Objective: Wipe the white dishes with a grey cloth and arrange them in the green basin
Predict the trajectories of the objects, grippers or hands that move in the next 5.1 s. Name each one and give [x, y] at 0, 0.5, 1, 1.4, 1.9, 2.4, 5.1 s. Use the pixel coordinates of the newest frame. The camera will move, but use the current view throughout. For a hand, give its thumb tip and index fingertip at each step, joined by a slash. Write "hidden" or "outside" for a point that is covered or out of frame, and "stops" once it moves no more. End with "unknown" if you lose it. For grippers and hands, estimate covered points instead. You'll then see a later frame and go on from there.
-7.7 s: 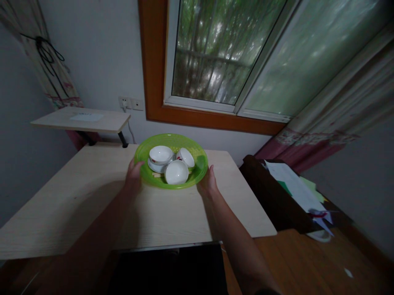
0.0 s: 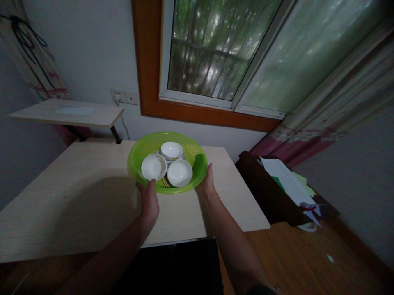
left hand: [153, 179]/[143, 174] [136, 161]/[127, 155] [140, 155]/[138, 148] [140, 155]/[137, 147] [140, 154]/[137, 147] [139, 153]/[137, 147] [142, 160]/[138, 149]
right hand: [211, 162]/[196, 157] [213, 163]/[198, 158] [210, 168]/[196, 162] [213, 165]/[200, 160] [208, 159]/[196, 157] [205, 154]/[193, 154] [210, 169]/[202, 163]

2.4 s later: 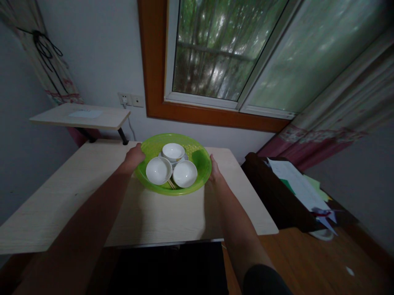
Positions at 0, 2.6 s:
right hand: [210, 155]/[198, 155] [215, 171]/[206, 164]

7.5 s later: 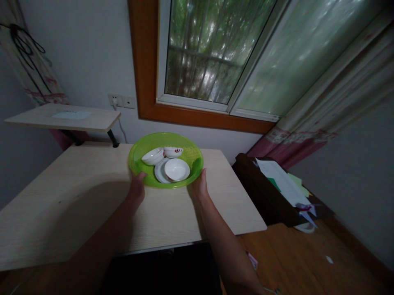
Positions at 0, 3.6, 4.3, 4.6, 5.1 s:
right hand: [204, 167]/[193, 160] [208, 167]/[199, 163] [208, 168]/[200, 164] [204, 168]/[195, 164] [200, 165]/[192, 162]

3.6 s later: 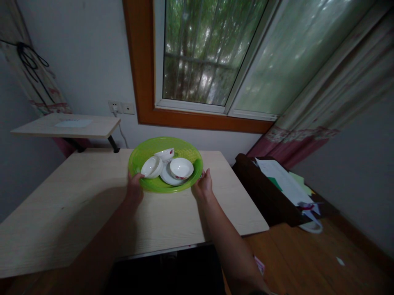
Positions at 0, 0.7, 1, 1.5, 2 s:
green plastic basin with white dishes: [166, 165] [165, 165] [165, 164] [159, 165] [156, 165]
small grey cloth: [202, 175] hidden hidden hidden [193, 176]
right hand: [207, 168]/[199, 165] [207, 169]/[200, 166] [203, 170]/[194, 166] [200, 167]/[191, 164] [198, 170]/[190, 168]

